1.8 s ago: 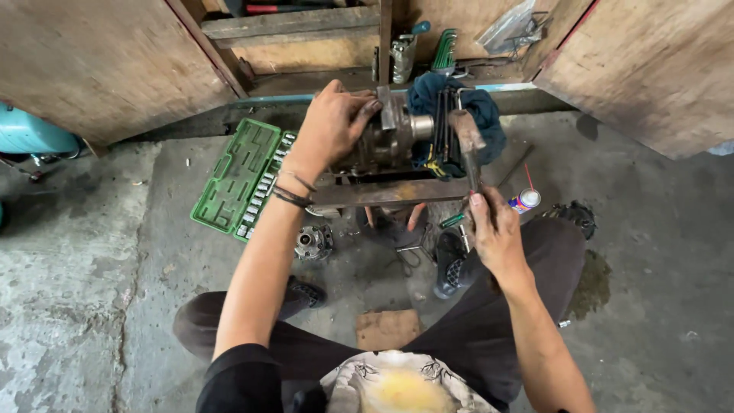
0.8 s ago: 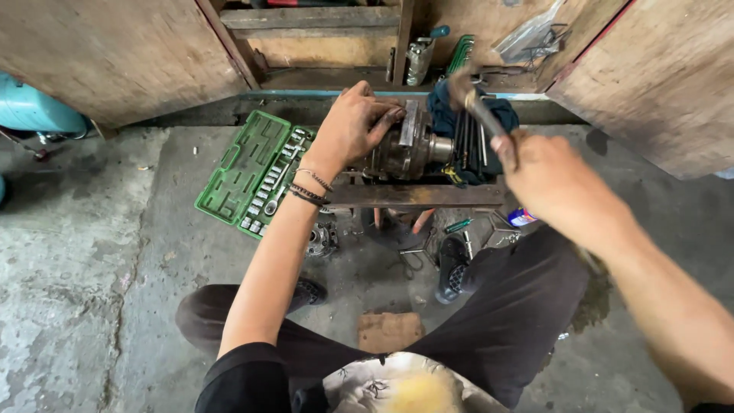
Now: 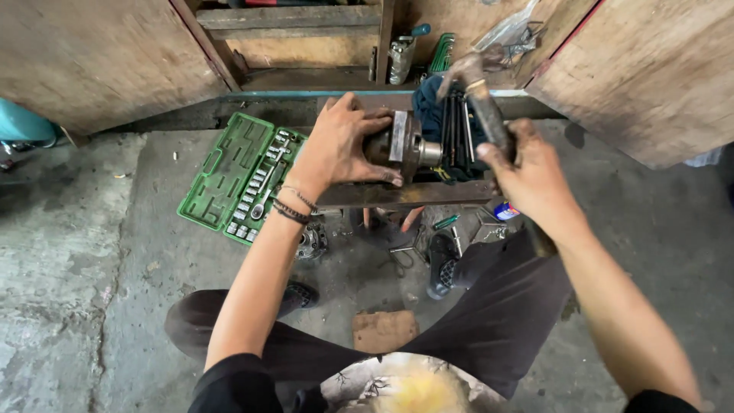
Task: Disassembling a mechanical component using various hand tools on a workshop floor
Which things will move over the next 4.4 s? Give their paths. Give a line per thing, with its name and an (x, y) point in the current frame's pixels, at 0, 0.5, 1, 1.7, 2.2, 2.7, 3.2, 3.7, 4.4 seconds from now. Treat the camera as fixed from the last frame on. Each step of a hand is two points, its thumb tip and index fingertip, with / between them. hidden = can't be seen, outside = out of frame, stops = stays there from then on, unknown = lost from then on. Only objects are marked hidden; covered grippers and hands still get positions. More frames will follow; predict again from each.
claw hammer: (501, 143) (465, 132) (458, 133) (461, 125) (457, 130) (462, 125) (490, 89) (479, 130) (457, 131)
left hand: (398, 177)/(390, 123) (389, 153)/(385, 114) (390, 151)/(386, 114) (389, 147)/(384, 107) stops
right hand: (481, 151)/(497, 146) (446, 139)/(455, 130) (442, 140)/(446, 139) (456, 140)/(460, 139) (453, 143)/(457, 134) (463, 138)/(471, 117) (484, 102)/(490, 108) (471, 129)/(482, 139) (438, 179)/(437, 113)

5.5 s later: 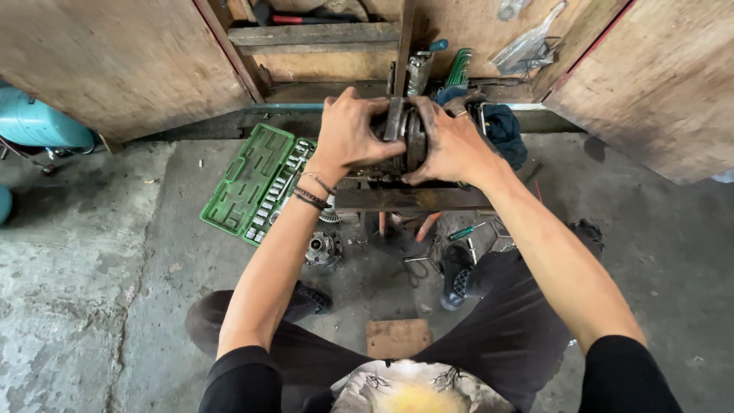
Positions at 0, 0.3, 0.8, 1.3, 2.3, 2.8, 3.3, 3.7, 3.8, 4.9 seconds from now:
metal compressor body with shaft: (384, 137) (370, 135) (368, 134) (369, 158) (379, 148) (378, 148) (378, 144) (378, 135) stops
round metal compressor cover: (419, 139) (405, 137) (402, 131) (374, 133) (437, 124) (455, 214) (441, 238) (444, 241) (445, 243) (451, 224)
left hand: (404, 146)/(387, 115) (390, 143)/(372, 112) (381, 140)/(375, 106) (356, 146)/(359, 121) (341, 154)/(348, 145) (368, 186)/(336, 130) (383, 187)/(352, 131) (405, 173)/(357, 136) (407, 172)/(354, 136) (382, 183)/(345, 118)
right hand: (403, 186)/(406, 102) (399, 182)/(395, 99) (416, 174)/(397, 92) (400, 176)/(372, 98) (457, 184)/(432, 69) (467, 257)/(461, 164) (451, 282)/(446, 203) (448, 281)/(447, 210) (447, 281)/(444, 209) (449, 265)/(441, 182)

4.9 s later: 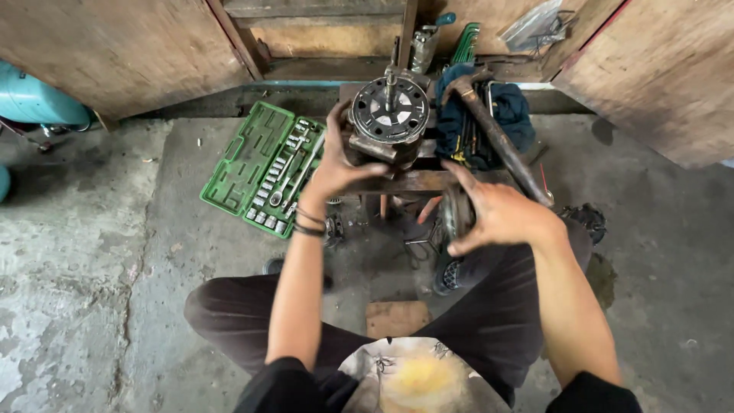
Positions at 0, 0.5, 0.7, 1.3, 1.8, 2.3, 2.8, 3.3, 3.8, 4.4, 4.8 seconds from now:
metal compressor body with shaft: (388, 120) (392, 127) (394, 125) (404, 118) (403, 109) stops
round metal compressor cover: (458, 216) (439, 169) (442, 165) (443, 153) (457, 178) (458, 213) (465, 221) (450, 218) (443, 222) (432, 215) (429, 231)
left hand: (386, 171)/(347, 101) (364, 119)/(365, 105) (366, 124)/(370, 104) (383, 118)/(370, 91) (383, 115)/(363, 88) (411, 212)/(388, 152) (479, 292)/(424, 188) (467, 285)/(404, 189) (461, 266)/(395, 188) (457, 278)/(378, 181) (446, 293)/(408, 203)
right hand: (454, 257)/(448, 170) (470, 162)/(422, 122) (470, 153)/(415, 115) (459, 134)/(442, 122) (476, 206)/(447, 130) (495, 255)/(448, 135) (489, 272)/(454, 150) (470, 260)/(458, 170) (448, 226)/(459, 187) (467, 265)/(449, 166) (438, 287)/(447, 197)

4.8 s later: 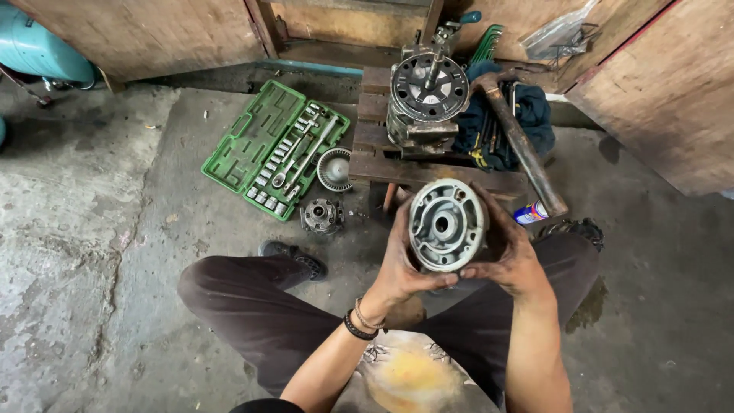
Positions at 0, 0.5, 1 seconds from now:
round metal compressor cover: (447, 226) (444, 223) (409, 197)
left hand: (460, 289)/(429, 196) (447, 253)/(435, 205) (410, 216)/(407, 203)
right hand: (449, 283)/(469, 194) (440, 247)/(460, 206) (409, 208)/(422, 180)

